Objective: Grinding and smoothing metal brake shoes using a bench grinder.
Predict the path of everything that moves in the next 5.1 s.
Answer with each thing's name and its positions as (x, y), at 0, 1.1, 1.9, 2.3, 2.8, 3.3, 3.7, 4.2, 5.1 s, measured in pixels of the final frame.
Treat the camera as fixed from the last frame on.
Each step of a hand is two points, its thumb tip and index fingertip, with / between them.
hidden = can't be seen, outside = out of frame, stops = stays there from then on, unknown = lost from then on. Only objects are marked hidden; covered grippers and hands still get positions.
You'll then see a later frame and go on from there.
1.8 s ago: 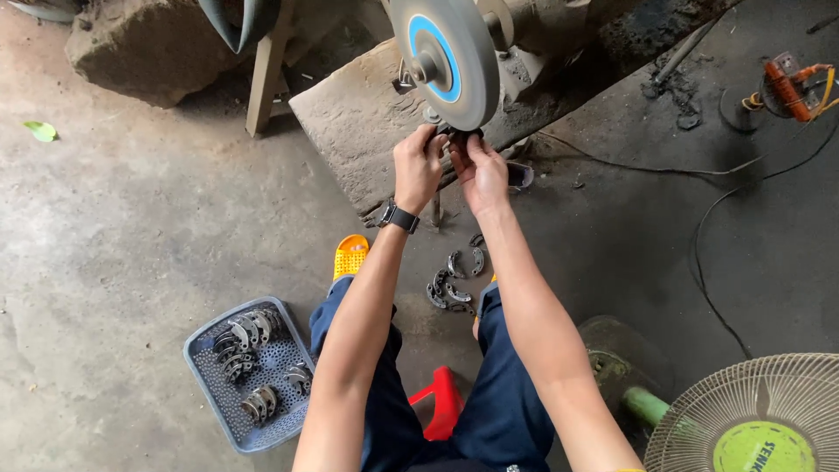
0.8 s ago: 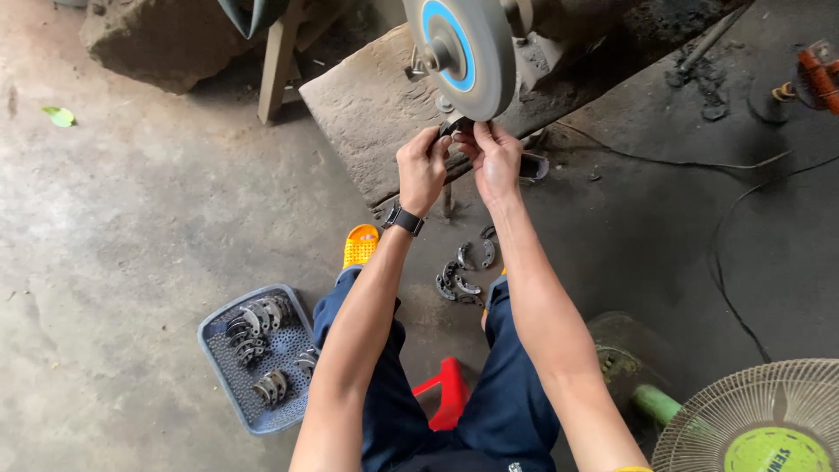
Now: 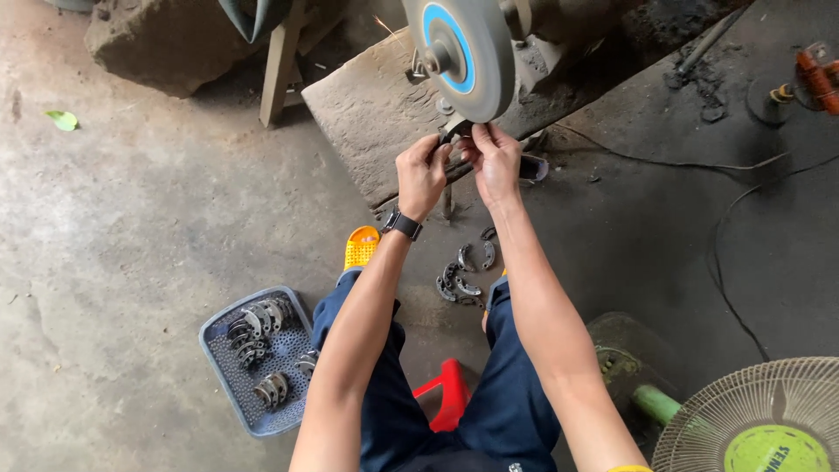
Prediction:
curved metal brake shoe: (455, 127) (449, 129) (475, 127) (472, 124) (476, 127) (477, 127) (466, 125) (471, 127) (451, 126)
left hand: (446, 140)/(447, 151) (436, 156)/(439, 166) (458, 133)/(459, 135) (457, 121)/(457, 128) (462, 120)/(464, 124) (460, 128)/(460, 130) (450, 130)/(450, 130) (455, 124)/(457, 125) (438, 135)/(438, 132)
right hand: (477, 124)/(468, 124) (464, 126)/(459, 128) (491, 129)/(487, 130) (489, 126)/(484, 127) (493, 125)/(485, 126) (493, 129)/(486, 127) (482, 127)/(476, 127) (487, 125)/(481, 126) (471, 127)/(467, 125)

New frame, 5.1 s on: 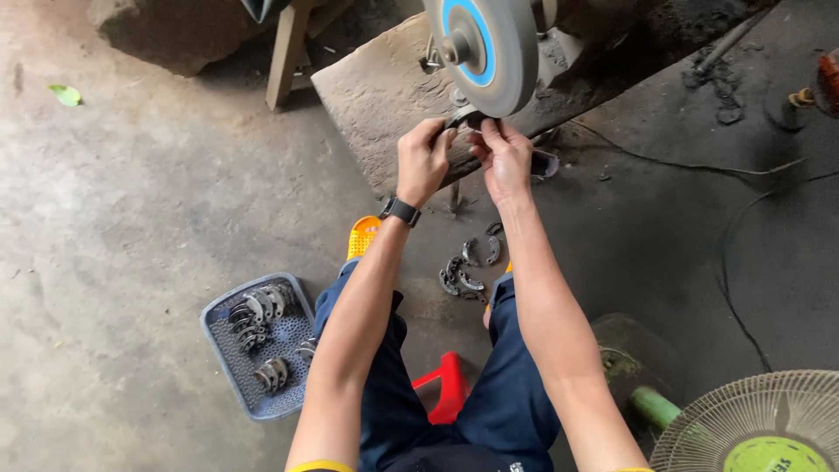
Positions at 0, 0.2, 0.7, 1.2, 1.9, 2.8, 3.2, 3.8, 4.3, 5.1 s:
curved metal brake shoe: (465, 118) (470, 118) (459, 122) (466, 116) (462, 116) (457, 119) (458, 115) (483, 124) (500, 124) (479, 129)
left hand: (452, 128)/(453, 124) (454, 132)/(451, 127) (441, 133)/(438, 129) (458, 124)/(456, 126) (446, 129)/(444, 131) (439, 145)/(443, 148) (441, 143)/(445, 143) (464, 138)/(465, 139) (481, 131)/(480, 142) (458, 144)/(458, 134)
right hand: (485, 120)/(482, 117) (485, 122)/(481, 119) (472, 127)/(469, 123) (489, 118)/(485, 116) (478, 120)/(475, 116) (471, 119)/(466, 117) (472, 115)/(468, 117) (501, 130)/(495, 129) (516, 127)/(508, 132) (493, 132)/(489, 132)

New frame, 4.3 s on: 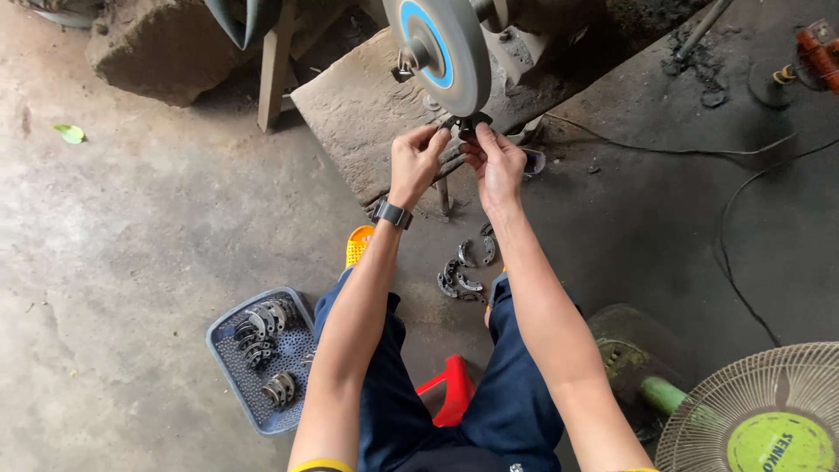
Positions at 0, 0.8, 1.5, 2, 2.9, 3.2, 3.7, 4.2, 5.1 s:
curved metal brake shoe: (465, 123) (447, 130) (440, 126) (418, 189) (274, 394) (274, 383) hidden hidden hidden
curved metal brake shoe: (486, 228) (486, 228) (486, 228) (486, 228) (486, 228) (486, 228) (486, 228) (486, 228) (519, 217)
left hand: (448, 131)/(448, 142) (426, 145)/(425, 136) (430, 141)/(425, 132) (409, 227)/(411, 222) (274, 396)/(275, 401) (274, 380)/(273, 389) (269, 359)/(272, 359) (421, 301)/(428, 304) (497, 284)/(493, 266)
right hand: (481, 125)/(475, 131) (463, 132)/(460, 133) (463, 119)/(460, 119) (430, 179)/(430, 183) (449, 255)/(449, 256) (441, 264)/(441, 265) (447, 258)/(452, 263) (494, 246)/(501, 252) (517, 215)/(515, 218)

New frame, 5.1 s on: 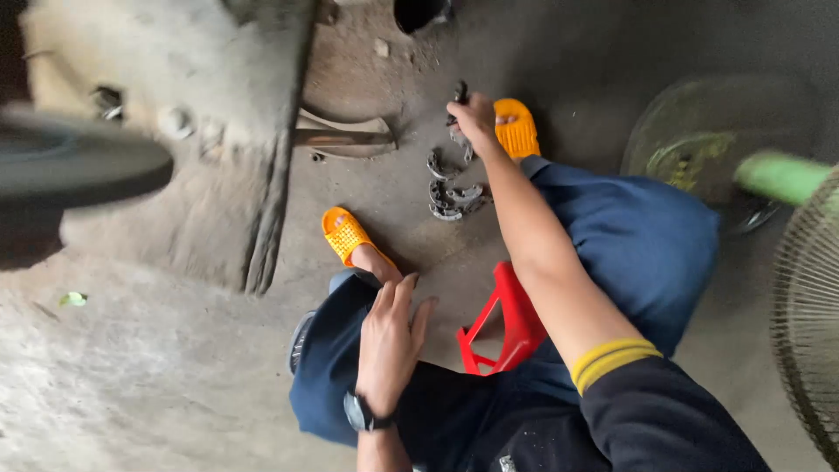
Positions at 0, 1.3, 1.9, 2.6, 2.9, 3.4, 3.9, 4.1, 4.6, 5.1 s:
curved metal brake shoe: (458, 102) (184, 180) (174, 187) (177, 184) (162, 200) (177, 188) (145, 222) (168, 201) stops
left hand: (431, 302)/(416, 277) (136, 244)/(140, 243) (122, 247)/(122, 250) (129, 248)/(125, 250) (123, 260)/(126, 265) (116, 254)/(120, 253) (126, 290)/(124, 292) (140, 265)/(135, 266) (140, 270)/(147, 272) (151, 267)/(165, 270)
right hand: (450, 106)/(452, 110) (197, 169)/(202, 167) (190, 171)/(191, 169) (185, 171)/(190, 170) (167, 189)/(171, 188) (180, 170)/(185, 173) (143, 225)/(147, 220) (171, 195)/(176, 190) (170, 185)/(173, 181) (164, 182)/(169, 186)

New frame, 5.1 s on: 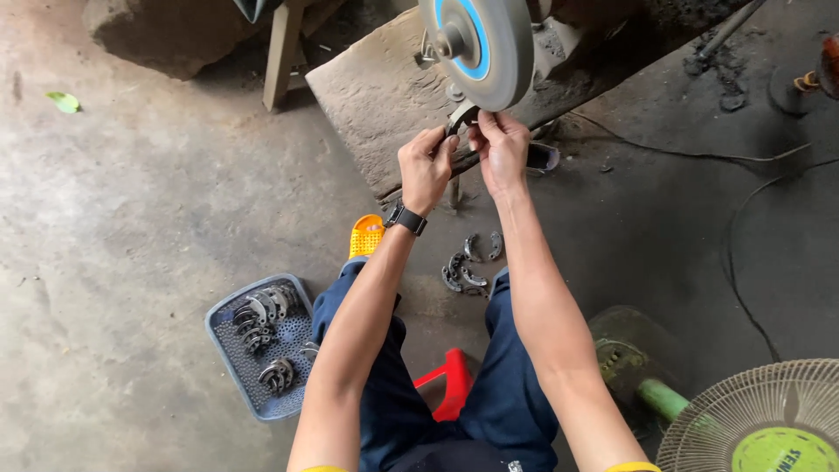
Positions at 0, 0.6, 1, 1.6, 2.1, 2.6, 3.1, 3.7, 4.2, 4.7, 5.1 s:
curved metal brake shoe: (461, 115) (466, 120) (462, 118) (442, 120) (475, 116) (452, 119) (489, 114) (470, 124) (504, 117) (460, 119) (479, 120)
left hand: (454, 135)/(453, 142) (456, 144)/(457, 138) (454, 143)/(456, 142) (424, 141)/(428, 132) (463, 126)/(462, 120) (433, 130)/(430, 124) (474, 116)/(472, 114) (451, 139)/(447, 131) (482, 120)/(479, 132) (452, 146)/(456, 148) (462, 131)/(457, 124)
right hand: (482, 109)/(475, 113) (486, 112)/(479, 115) (481, 112)/(474, 117) (456, 119)/(450, 118) (497, 113)/(490, 114) (466, 119)/(459, 118) (507, 112)/(500, 113) (483, 129)/(477, 125) (518, 119)/(508, 123) (479, 114)/(471, 119) (497, 123)/(492, 125)

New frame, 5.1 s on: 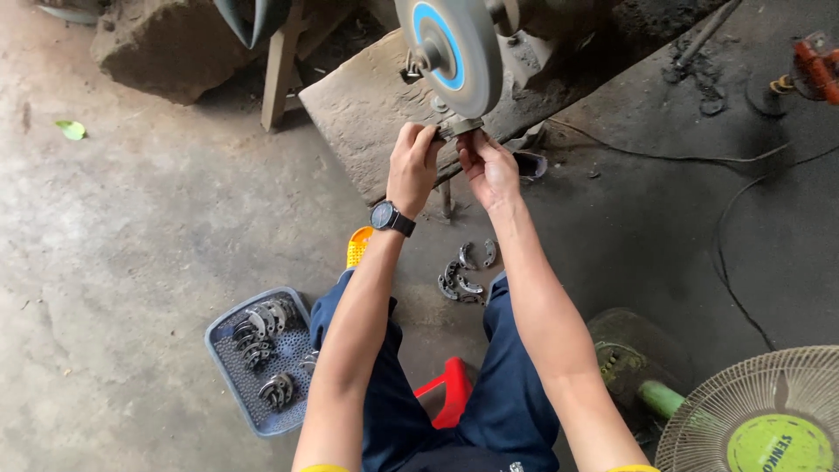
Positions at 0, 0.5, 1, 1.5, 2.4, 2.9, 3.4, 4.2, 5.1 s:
curved metal brake shoe: (459, 127) (455, 123) (444, 148) (478, 187) (246, 417) (272, 399) (273, 388) hidden (305, 413)
curved metal brake shoe: (471, 299) (471, 299) (471, 299) (471, 299) hidden hidden hidden hidden (535, 203)
left hand: (442, 138)/(437, 131) (446, 133)/(442, 125) (428, 169)/(426, 159) (469, 209)/(467, 194) (258, 424)/(256, 427) (278, 397)/(274, 403) (282, 387)/(281, 394) (457, 288)/(459, 290) (486, 253)/(485, 240)
right hand: (477, 130)/(472, 132) (478, 123)/(477, 123) (458, 140)/(455, 141) (490, 170)/(485, 173) (462, 257)/(460, 252) (449, 269)/(447, 266) (447, 268)/(446, 268) (494, 292)/(487, 293) (509, 198)/(503, 209)

